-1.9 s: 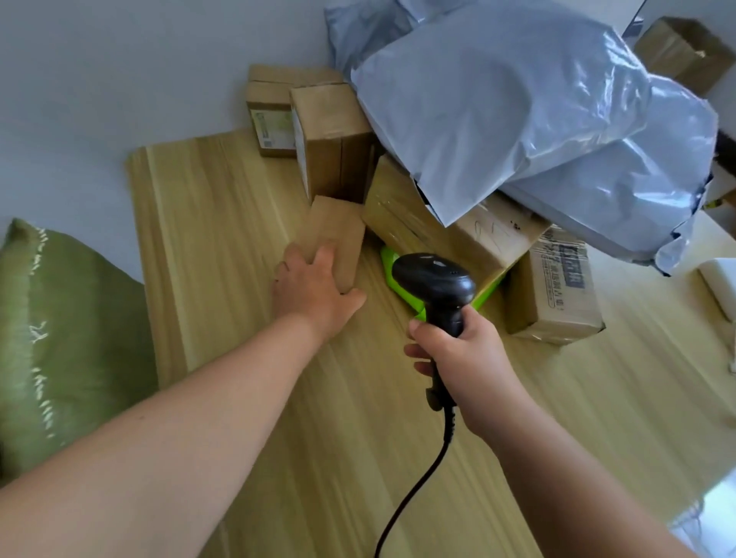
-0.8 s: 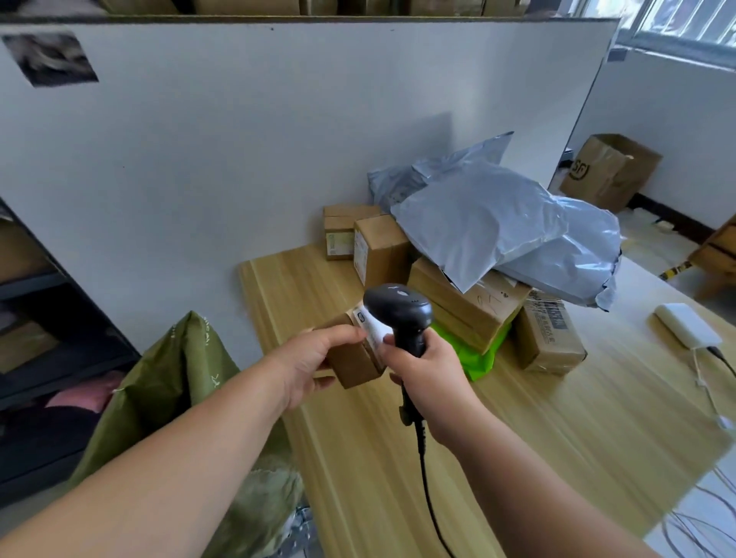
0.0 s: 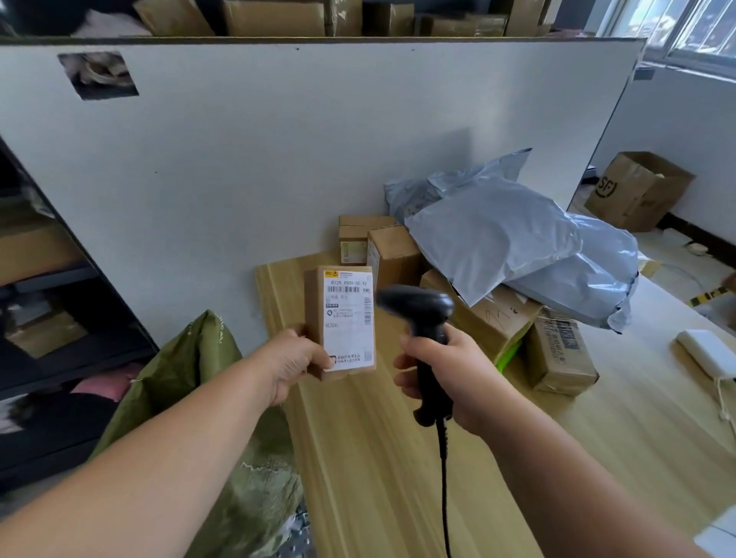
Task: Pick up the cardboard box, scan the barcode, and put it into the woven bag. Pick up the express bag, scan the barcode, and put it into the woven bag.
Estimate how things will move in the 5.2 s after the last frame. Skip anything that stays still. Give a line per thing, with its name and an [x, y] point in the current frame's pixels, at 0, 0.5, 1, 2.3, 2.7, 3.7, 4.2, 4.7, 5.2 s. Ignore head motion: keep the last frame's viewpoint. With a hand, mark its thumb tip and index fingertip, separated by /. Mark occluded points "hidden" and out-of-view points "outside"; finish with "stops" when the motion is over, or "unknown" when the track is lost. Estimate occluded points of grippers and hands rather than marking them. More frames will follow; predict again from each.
black handheld barcode scanner: [427, 334] [363, 313] [234, 350] [228, 387] [382, 358] [592, 311] [607, 308] [508, 396] [461, 475]
small cardboard box with white label: [340, 320] [284, 323] [146, 359] hidden hidden hidden hidden hidden hidden
grey plastic mailer bag: [489, 236] [489, 236] [489, 236] [489, 236] [489, 236] [468, 227] [423, 189] [364, 340] [380, 466]
left hand: [328, 370]/[331, 341] [274, 375]/[267, 339] [136, 395]/[115, 368] [172, 407]/[161, 374] [305, 350]/[293, 310] [500, 265]/[495, 233] [433, 192]/[432, 187] [319, 347]/[334, 353] [328, 464]/[321, 469]
right hand: [397, 340]/[401, 338] [332, 325]/[338, 331] [204, 365]/[219, 366] [207, 404]/[218, 404] [356, 366]/[366, 368] [564, 309]/[573, 318] [571, 308]/[583, 318] [467, 394]/[480, 405] [428, 471]/[441, 489]

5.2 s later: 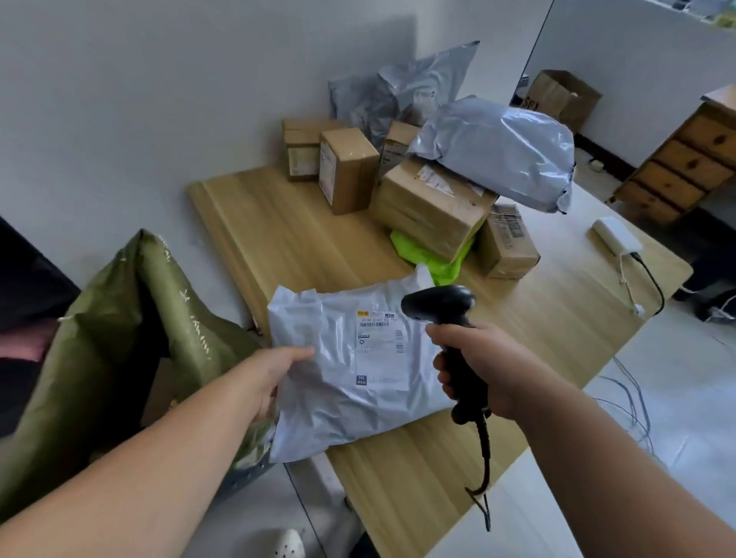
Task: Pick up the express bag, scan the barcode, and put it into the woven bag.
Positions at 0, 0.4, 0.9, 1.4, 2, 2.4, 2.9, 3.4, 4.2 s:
black handheld barcode scanner: [452, 329] [436, 325] [437, 314] [395, 256] [227, 237] [127, 274] [129, 309] [138, 324] [125, 334]
grey plastic mailer bag: [357, 362] [351, 366] [356, 366] [296, 310] outside [43, 357] [136, 365] [158, 366] [150, 386]
left hand: [320, 352]/[311, 360] [327, 338]/[304, 344] [337, 328]/[314, 341] [261, 274]/[247, 264] outside outside [68, 386]/[51, 368] [71, 384]/[61, 370] [93, 415]/[104, 358]
right hand: [422, 332]/[435, 345] [411, 316]/[422, 343] [412, 301]/[420, 329] [368, 244]/[378, 274] [179, 235]/[206, 261] [75, 275]/[113, 296] [92, 312]/[119, 326] [103, 327]/[133, 341] [95, 337]/[117, 349]

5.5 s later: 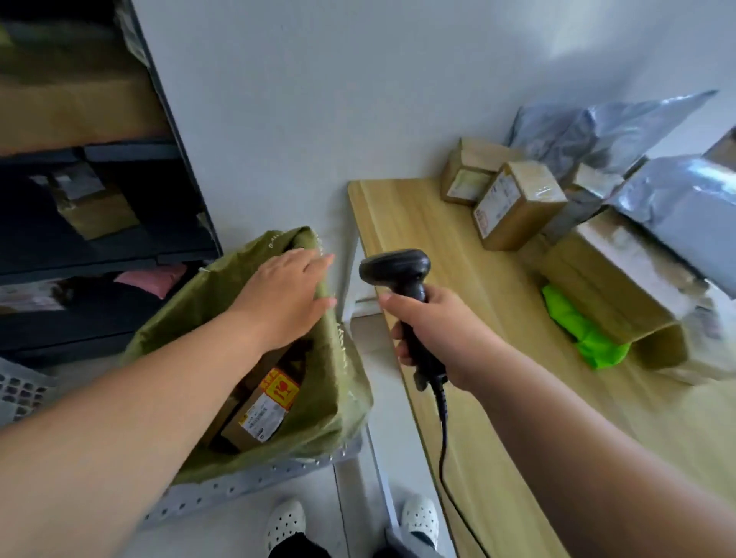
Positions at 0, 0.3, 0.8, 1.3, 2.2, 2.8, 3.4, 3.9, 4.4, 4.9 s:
black handheld barcode scanner: [409, 295] [650, 293] outside outside outside outside outside outside [735, 370] [361, 320]
grey plastic mailer bag: [684, 213] [684, 213] [684, 213] outside outside [560, 338] [583, 316] [608, 308] [381, 263] [149, 291]
left hand: [334, 295]/[330, 246] [523, 268]/[518, 218] [727, 285]/[726, 226] [731, 290]/outside outside [585, 276]/[550, 274] [601, 259]/[574, 260] [628, 251]/[596, 252] [343, 208]/[324, 207] [73, 227]/[82, 226]
right hand: [379, 298]/[388, 310] [610, 292]/[615, 298] outside outside outside outside outside outside [686, 375]/[687, 391] [322, 328]/[346, 346]

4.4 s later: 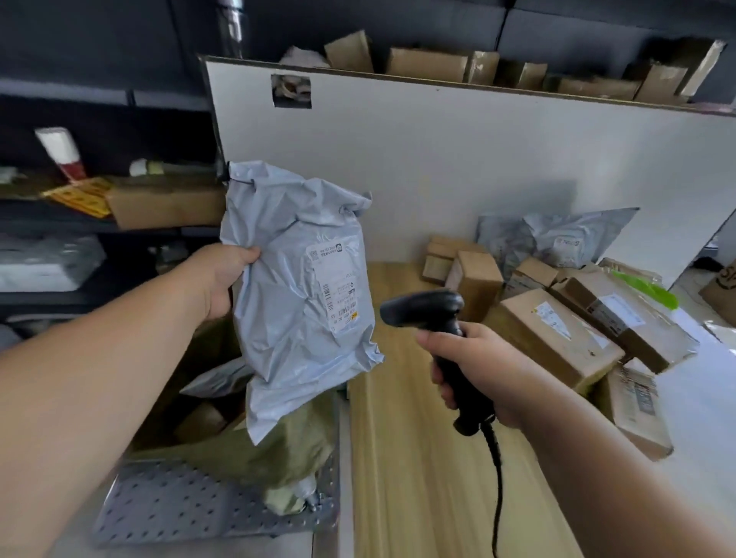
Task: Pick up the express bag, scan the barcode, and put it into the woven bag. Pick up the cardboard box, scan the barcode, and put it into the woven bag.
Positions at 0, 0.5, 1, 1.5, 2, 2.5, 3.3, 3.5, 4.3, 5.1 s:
black handheld barcode scanner: [444, 336] [270, 307] [266, 333] [268, 336] [269, 331] [234, 341] [239, 355] [248, 338] [562, 375] [636, 346]
grey plastic mailer bag: [301, 288] [171, 295] [211, 358] [221, 344] [222, 373] [210, 374] [213, 396] [226, 384] stops
cardboard box with red-yellow fragile sticker: [555, 339] [555, 339] [555, 339] [555, 339] [555, 339] [555, 339] [555, 339] [555, 339] [555, 339] [536, 342]
left hand: [265, 247]/[267, 251] [151, 256]/[156, 259] [201, 329]/[207, 332] [218, 325]/[230, 325] [215, 354]/[188, 362] [221, 408]/[231, 362] [234, 393]/[238, 371] [231, 365]/[230, 349] [478, 334]/[479, 301] [527, 309]/[496, 296]
right hand: [412, 335]/[425, 351] [248, 308]/[261, 322] [247, 338]/[257, 350] [253, 338]/[260, 349] [254, 333]/[262, 343] [220, 341]/[224, 349] [226, 355]/[231, 361] [235, 339]/[240, 346] [533, 364]/[537, 375] [614, 343]/[625, 339]

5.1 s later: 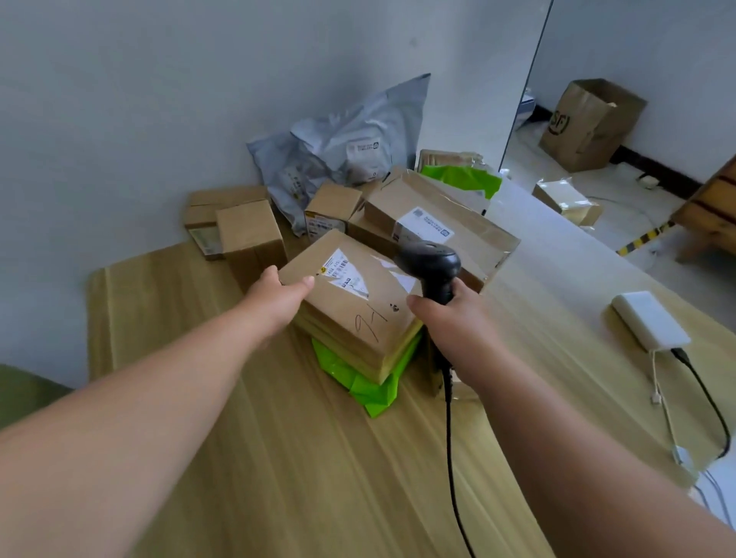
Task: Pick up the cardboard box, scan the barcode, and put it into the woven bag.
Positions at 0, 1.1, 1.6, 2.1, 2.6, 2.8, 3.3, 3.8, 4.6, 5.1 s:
black handheld barcode scanner: [435, 288] [352, 479] outside [320, 527] [352, 524] [320, 510] [251, 509] [296, 463] outside outside
cardboard box with red-yellow fragile sticker: [354, 299] [291, 445] [268, 496] [265, 501] [277, 504] [295, 471] [285, 478] [280, 480] outside outside
left hand: [310, 273]/[276, 263] [188, 466]/[184, 424] [151, 544]/[156, 470] [164, 538]/[123, 472] [229, 479]/[187, 462] [229, 482]/[202, 508] [195, 513]/[181, 532] [194, 507]/[180, 504] outside outside
right hand: [410, 292]/[421, 283] [315, 480]/[326, 476] outside [287, 537]/[294, 529] [311, 540]/[323, 525] [280, 527]/[298, 521] [203, 485]/[234, 540] [245, 484]/[278, 485] outside outside

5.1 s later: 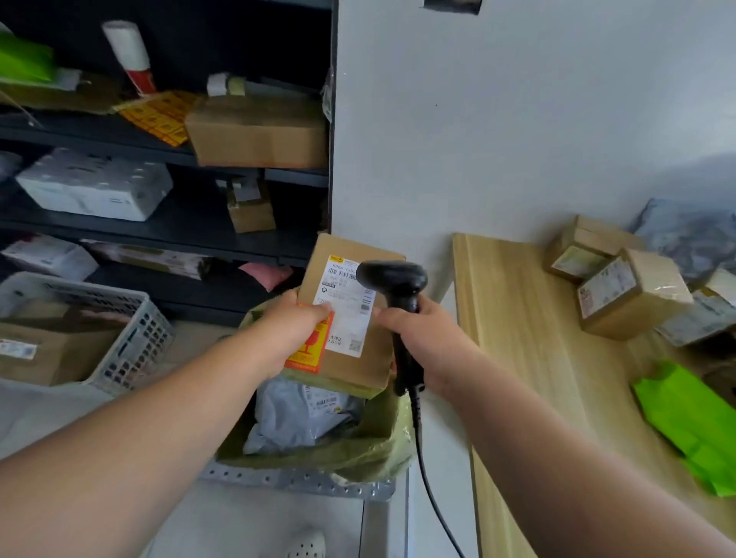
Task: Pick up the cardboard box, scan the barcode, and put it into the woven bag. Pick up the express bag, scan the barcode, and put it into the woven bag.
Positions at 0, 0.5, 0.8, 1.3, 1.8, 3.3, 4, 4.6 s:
black handheld barcode scanner: [401, 305] [356, 341] [368, 341] [381, 337] [425, 341] outside outside outside
cardboard box with red-yellow fragile sticker: [347, 314] [329, 369] [337, 368] [359, 382] [383, 368] [383, 368] [383, 368] hidden
bright green plastic mailer bag: [690, 423] [690, 423] [690, 423] [690, 423] [690, 423] [689, 427] [687, 422] [667, 408]
left hand: [330, 300]/[325, 296] [324, 375]/[330, 350] [313, 400]/[341, 361] [347, 410]/[360, 371] [373, 365]/[371, 322] [668, 437]/[696, 394] [676, 417]/[698, 426] outside/[710, 425]
right hand: [375, 305]/[376, 300] [334, 345]/[340, 340] [345, 342]/[350, 338] [358, 339]/[364, 333] [400, 344]/[408, 341] outside outside [709, 453]/outside

